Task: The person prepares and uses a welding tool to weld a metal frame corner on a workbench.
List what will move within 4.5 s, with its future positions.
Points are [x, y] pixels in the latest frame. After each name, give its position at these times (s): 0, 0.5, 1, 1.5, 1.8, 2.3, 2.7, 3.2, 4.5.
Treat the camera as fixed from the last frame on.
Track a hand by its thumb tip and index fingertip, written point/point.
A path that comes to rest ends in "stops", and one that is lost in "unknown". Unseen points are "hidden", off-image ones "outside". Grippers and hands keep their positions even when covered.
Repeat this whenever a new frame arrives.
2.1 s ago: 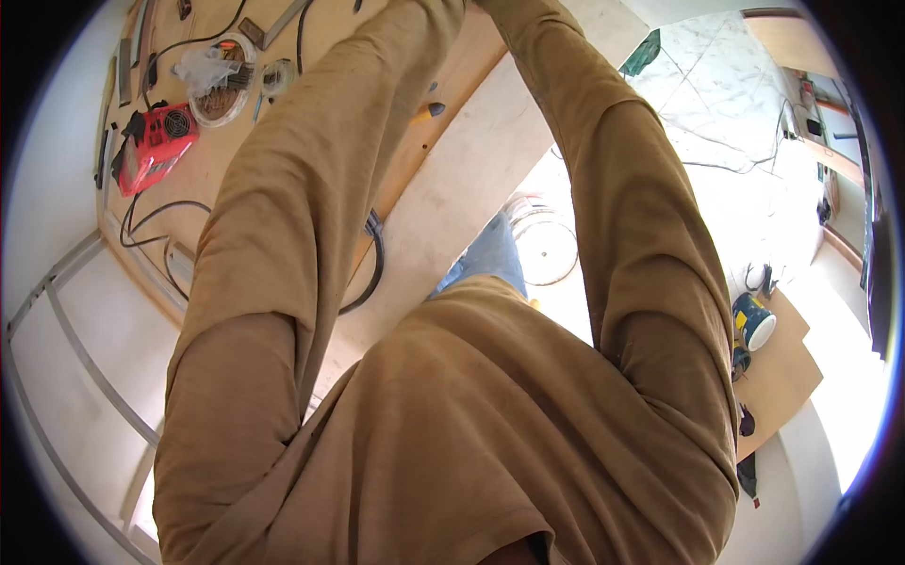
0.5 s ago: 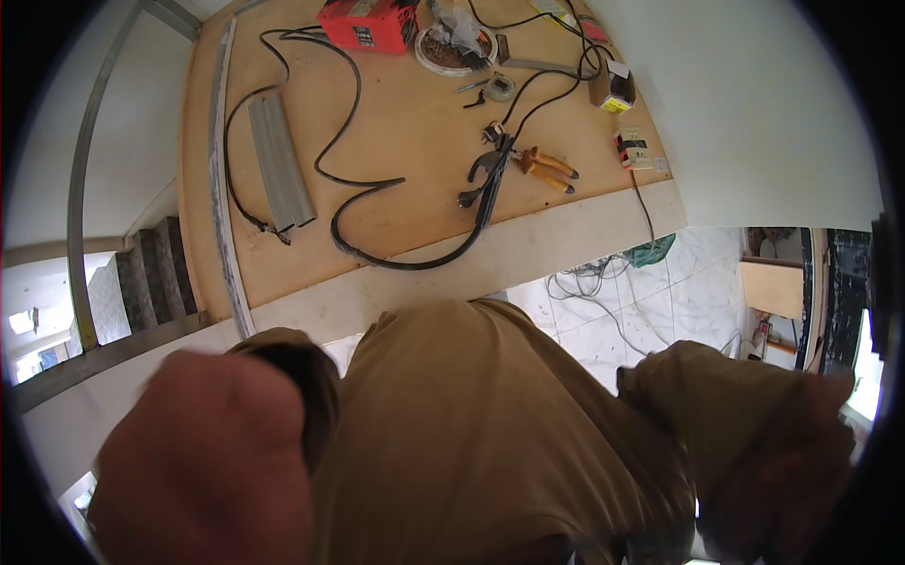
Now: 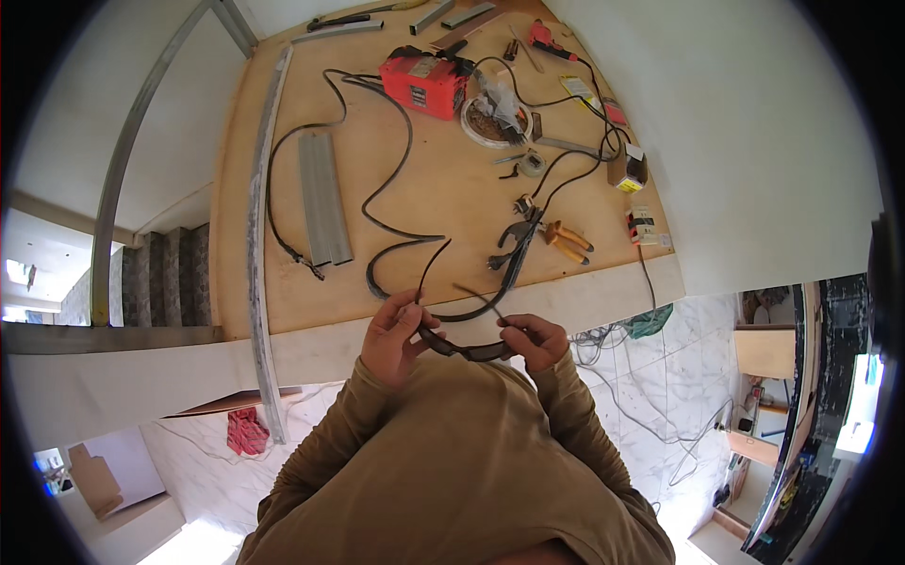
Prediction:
dark sunglasses: [464, 347] [416, 369] [289, 308] [211, 248] [233, 239] stops
left hand: [416, 308]/[423, 301] [397, 351]/[410, 353] [281, 333]/[284, 332] [213, 255]/[212, 257] [235, 255]/[234, 256] [351, 341]/[349, 338] [408, 343]/[405, 338] [421, 329]/[418, 324] [519, 314]/[524, 311]
right hand: [508, 333]/[502, 324] [458, 355]/[449, 340] [458, 353]/[456, 344] [446, 359]/[448, 350] [469, 370]/[471, 361] [555, 241]/[555, 245] [533, 164]/[542, 156] [558, 155]/[564, 159] [680, 252]/[666, 245]

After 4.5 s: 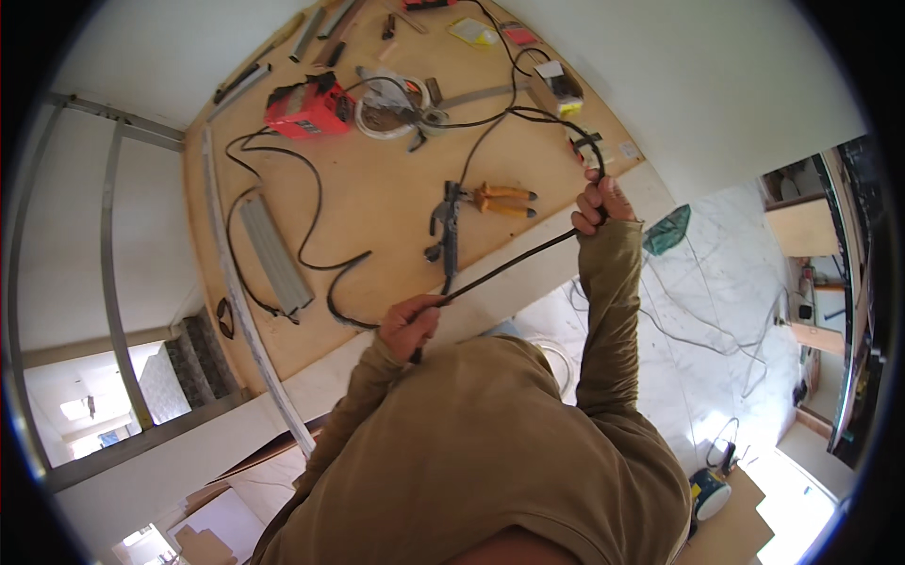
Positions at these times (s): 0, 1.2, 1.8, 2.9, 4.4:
black and beige plug with welder power cord: hidden [466, 277] [478, 259] [501, 268] [600, 123]
left hand: [437, 313]/[449, 306] [440, 228]/[457, 218] [454, 234]/[466, 242] [493, 248]/[499, 258] [423, 271]/[427, 267]
right hand: [611, 176]/[590, 174] [483, 265]/[460, 281] [509, 281]/[504, 269] [514, 294]/[537, 264] [586, 123]/[597, 114]

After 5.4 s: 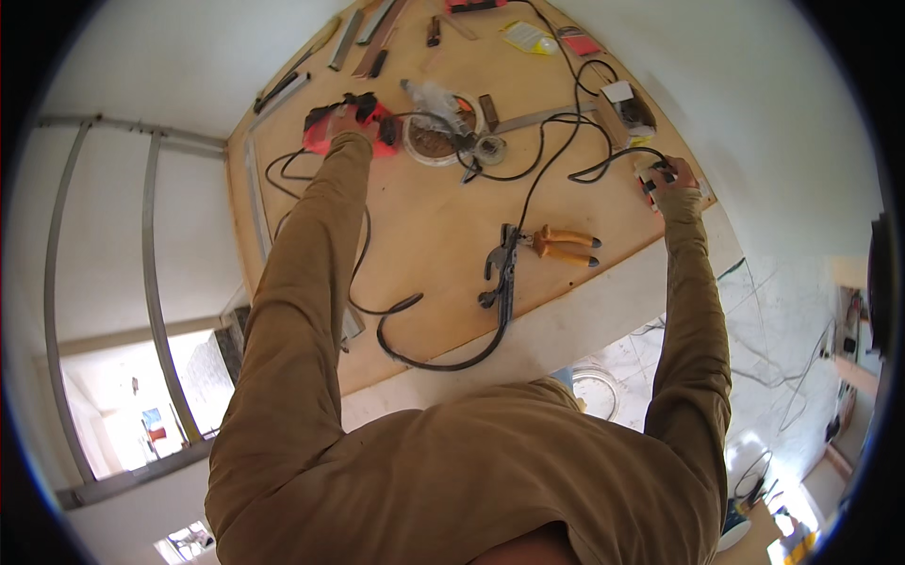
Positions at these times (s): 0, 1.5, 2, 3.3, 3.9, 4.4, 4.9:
black and beige plug with welder power cord: [666, 169] [667, 174] [672, 177] [670, 177] [656, 177] [647, 105] [471, 279]
left hand: [368, 123]/[349, 110] [368, 135]/[355, 109] [382, 128]/[363, 110] [393, 180]/[380, 167] [641, 193]/[644, 173] [660, 122]/[653, 112] [465, 293]/[458, 255]
right hand: [653, 170]/[666, 157] [656, 181]/[677, 160] [657, 180]/[672, 169] [650, 172]/[669, 166] [645, 190]/[669, 175] [635, 189]/[652, 178] [518, 277]/[527, 249]

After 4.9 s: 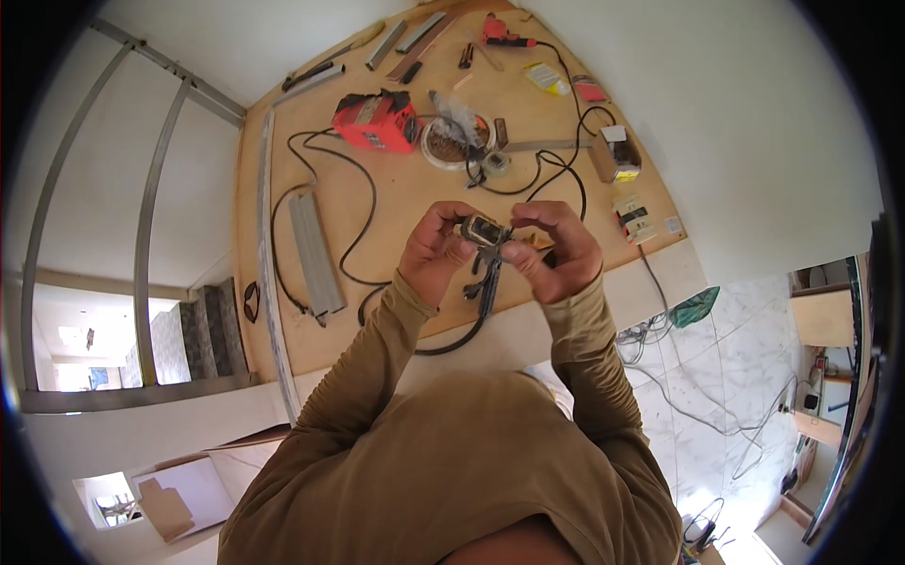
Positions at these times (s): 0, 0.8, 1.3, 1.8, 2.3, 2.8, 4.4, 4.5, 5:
black and beige plug with welder power cord: [482, 230] [460, 308] [475, 294] [477, 311] [475, 319] [517, 298] [639, 192] stops
left hand: [476, 241]/[473, 211] [471, 302]/[469, 274] [461, 280]/[492, 280] [483, 310]/[489, 282] [470, 314]/[496, 301] [499, 291]/[505, 287] [634, 200]/[622, 192] [635, 205]/[624, 194] [638, 207]/[630, 194]
right hand: [523, 231]/[531, 211] [496, 296]/[495, 282] [510, 275]/[510, 261] [495, 320]/[506, 293] [485, 330]/[500, 288] [510, 317]/[522, 279] [607, 300]/[608, 298] stops

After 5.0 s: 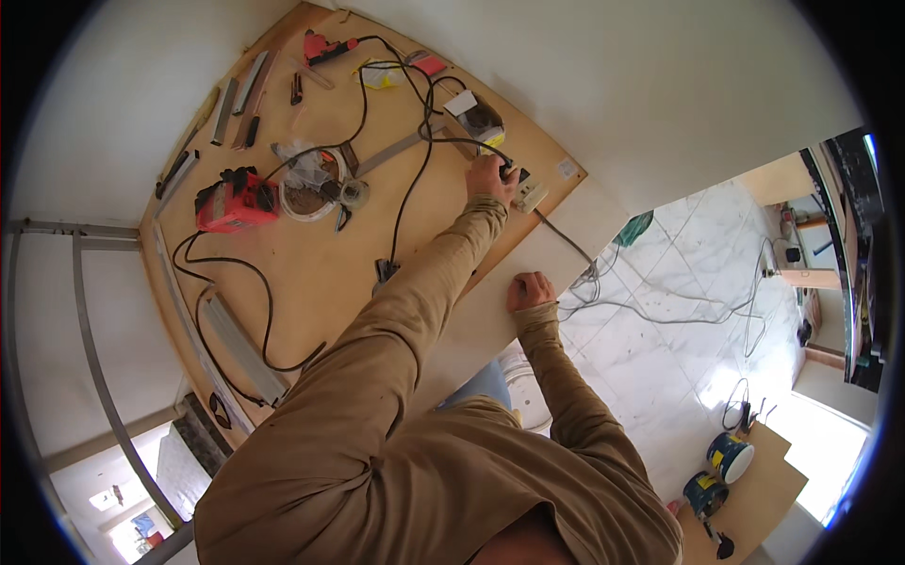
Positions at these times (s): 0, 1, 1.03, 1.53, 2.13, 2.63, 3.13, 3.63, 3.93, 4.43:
left hand: [518, 173]/[503, 164] [513, 179]/[497, 167] [515, 180]/[498, 166] [255, 189]/[233, 179] [249, 201]/[226, 188] [242, 198]/[232, 189] [246, 202]/[230, 191] [232, 206]/[218, 188] [337, 203]/[327, 190] [371, 270]/[363, 261]

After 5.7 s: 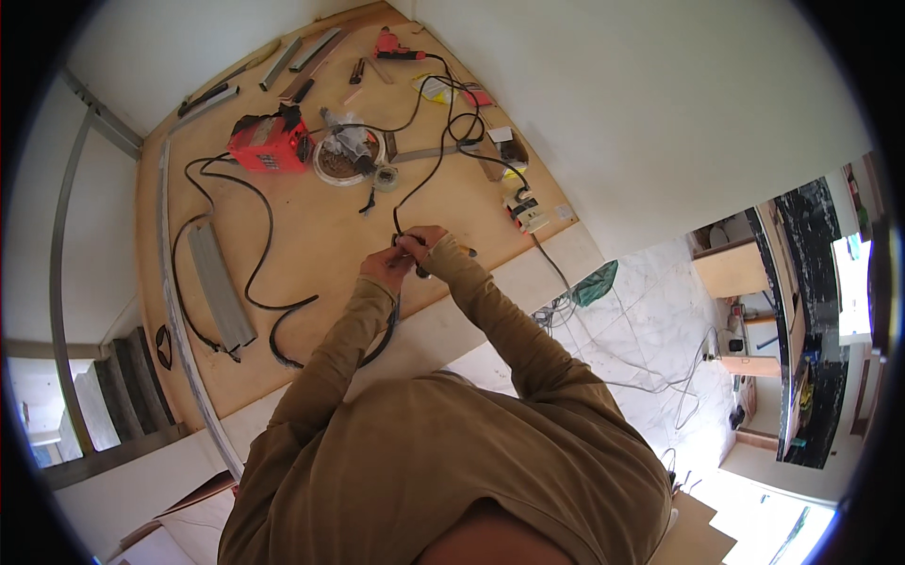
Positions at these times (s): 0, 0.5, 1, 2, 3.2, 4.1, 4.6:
dark sunglasses: [164, 346] [164, 346] [164, 346] [205, 351] [167, 561] hidden hidden
black plug with drill power cord: [409, 244] [473, 218] [491, 216] stops
left hand: [412, 260]/[410, 257] [336, 358]/[336, 353] [258, 379]/[253, 373] [206, 380]/[203, 377] unknown
right hand: [407, 240]/[406, 237] [464, 221]/[465, 214] [390, 282]/[391, 277] [263, 417]/[251, 397] unknown

